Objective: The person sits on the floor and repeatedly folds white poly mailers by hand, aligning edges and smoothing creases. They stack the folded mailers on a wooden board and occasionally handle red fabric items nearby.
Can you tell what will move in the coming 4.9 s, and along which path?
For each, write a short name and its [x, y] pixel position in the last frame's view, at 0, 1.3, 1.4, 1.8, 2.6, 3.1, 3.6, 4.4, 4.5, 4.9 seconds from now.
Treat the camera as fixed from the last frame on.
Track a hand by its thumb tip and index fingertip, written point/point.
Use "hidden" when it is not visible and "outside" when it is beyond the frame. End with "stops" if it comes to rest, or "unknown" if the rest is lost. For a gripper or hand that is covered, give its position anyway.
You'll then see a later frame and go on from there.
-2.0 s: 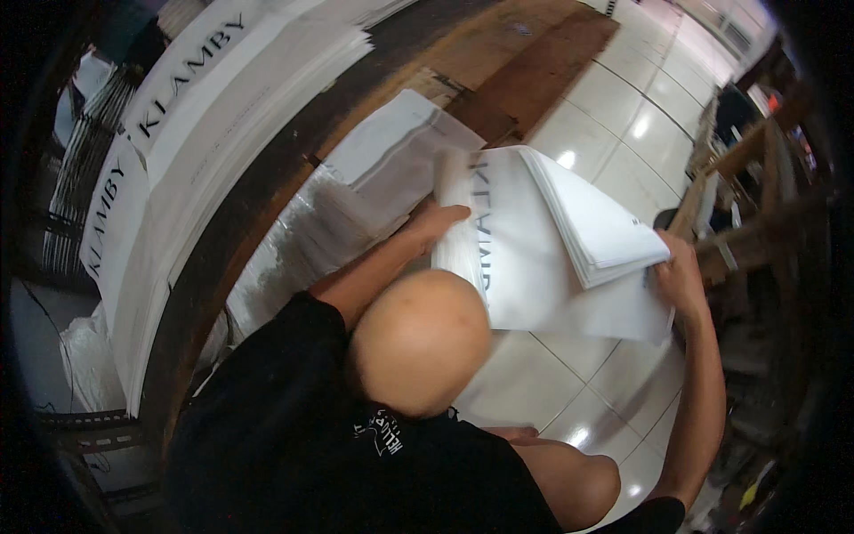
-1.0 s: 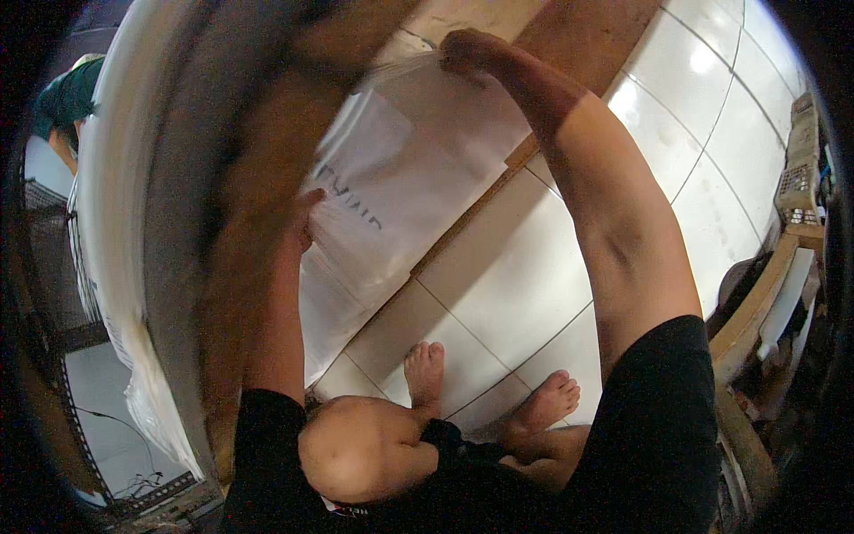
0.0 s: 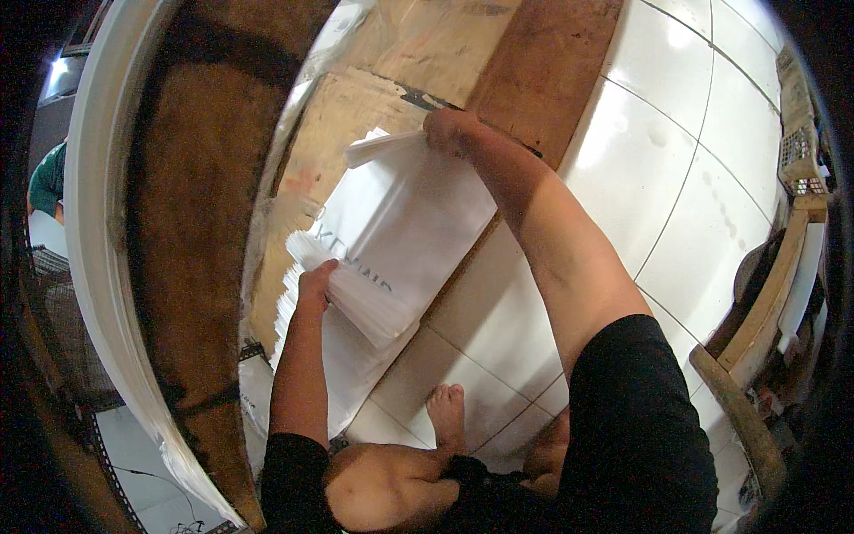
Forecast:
stack of white KLAMBY poly mailers: [398, 227] [446, 222] stops
left hand: [335, 257]/[334, 263] [402, 239]/[382, 227] [422, 250]/[406, 238] [430, 242]/[416, 232] [747, 341]/[753, 309] [714, 391]/[728, 362] outside unknown
right hand: [437, 140]/[439, 137] [458, 214]/[443, 178] [458, 217]/[442, 181] [455, 213]/[442, 179] [661, 419]/[677, 404] outside unknown

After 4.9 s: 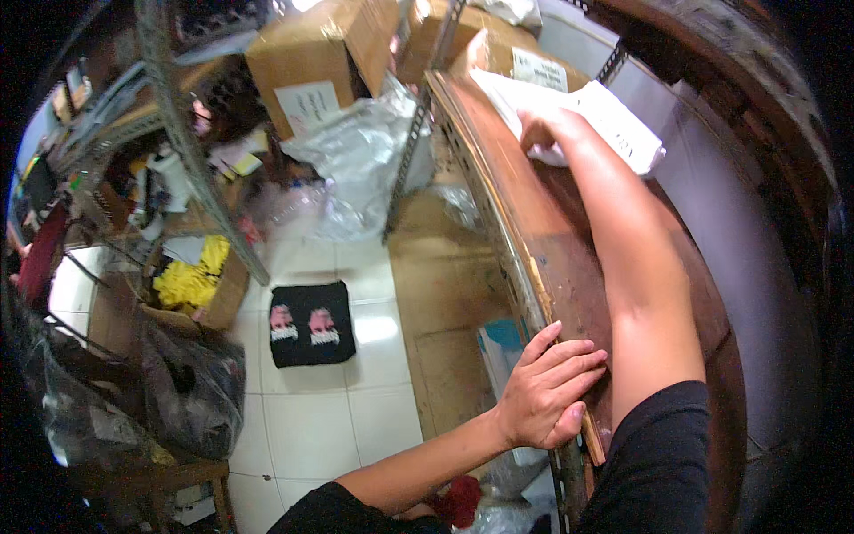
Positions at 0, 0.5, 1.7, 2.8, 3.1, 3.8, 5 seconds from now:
stack of white KLAMBY poly mailers: [580, 117] [589, 123] outside outside outside outside outside
left hand: [581, 406]/[596, 366] [589, 405]/[605, 371] outside outside outside outside outside
right hand: [531, 133]/[535, 126] [541, 125]/[548, 127] outside outside outside outside [403, 527]/[400, 518]

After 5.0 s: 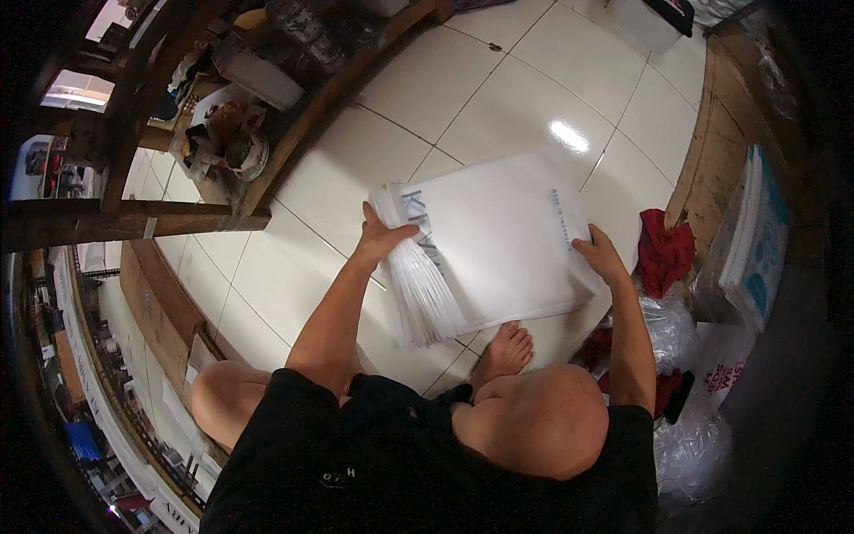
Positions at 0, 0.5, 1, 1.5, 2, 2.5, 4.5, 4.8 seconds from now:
stack of white KLAMBY poly mailers: [483, 247] [468, 246] [457, 253] stops
left hand: [409, 226]/[371, 207] [399, 235]/[385, 213] [392, 236]/[395, 225] [397, 241]/[395, 228] [402, 243]/[399, 230] [405, 245]/[402, 232] stops
right hand: [576, 243]/[578, 231] [552, 259]/[550, 233] [520, 277]/[527, 244] [518, 241]/[525, 213] [475, 209]/[493, 164] [511, 188]/[528, 153] [502, 192]/[506, 173] [500, 184]/[506, 160]

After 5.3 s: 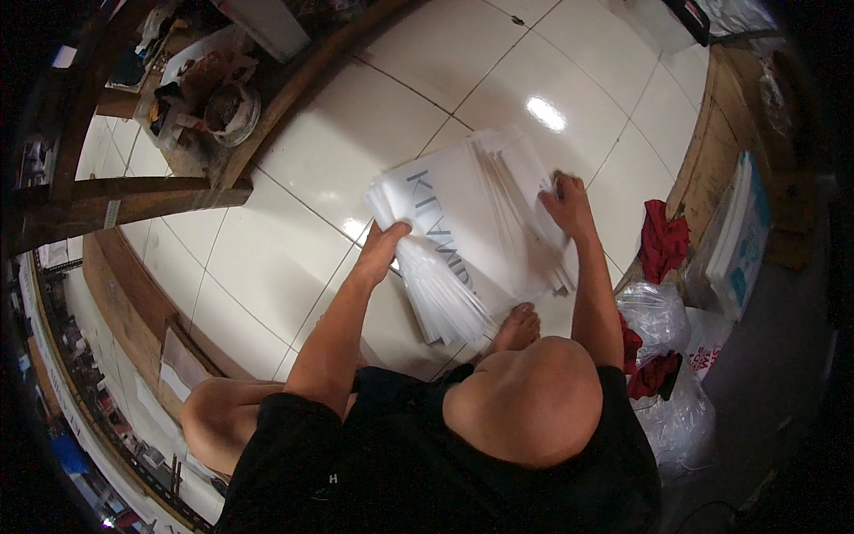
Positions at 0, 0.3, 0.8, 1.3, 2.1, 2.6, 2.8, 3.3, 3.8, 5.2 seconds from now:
stack of white KLAMBY poly mailers: [467, 234] [465, 233] [454, 238] [446, 242] [495, 196] [528, 196] [470, 214] [539, 203] [496, 203] [522, 195]
left hand: [406, 224]/[399, 217] [411, 224]/[401, 211] [408, 227]/[403, 212] [427, 218]/[392, 209] [487, 239]/[461, 198] [489, 242]/[461, 200] [499, 243]/[467, 194] [492, 240]/[448, 188] [499, 231]/[479, 180] [493, 234]/[454, 174]
right hand: [543, 195]/[559, 168] [528, 219]/[538, 195] [499, 232]/[507, 200] [466, 217]/[472, 203] [627, 255]/[614, 154] [407, 275]/[415, 131] [475, 227]/[517, 90] [375, 286]/[367, 124] [531, 196]/[575, 89] [506, 225]/[559, 45]

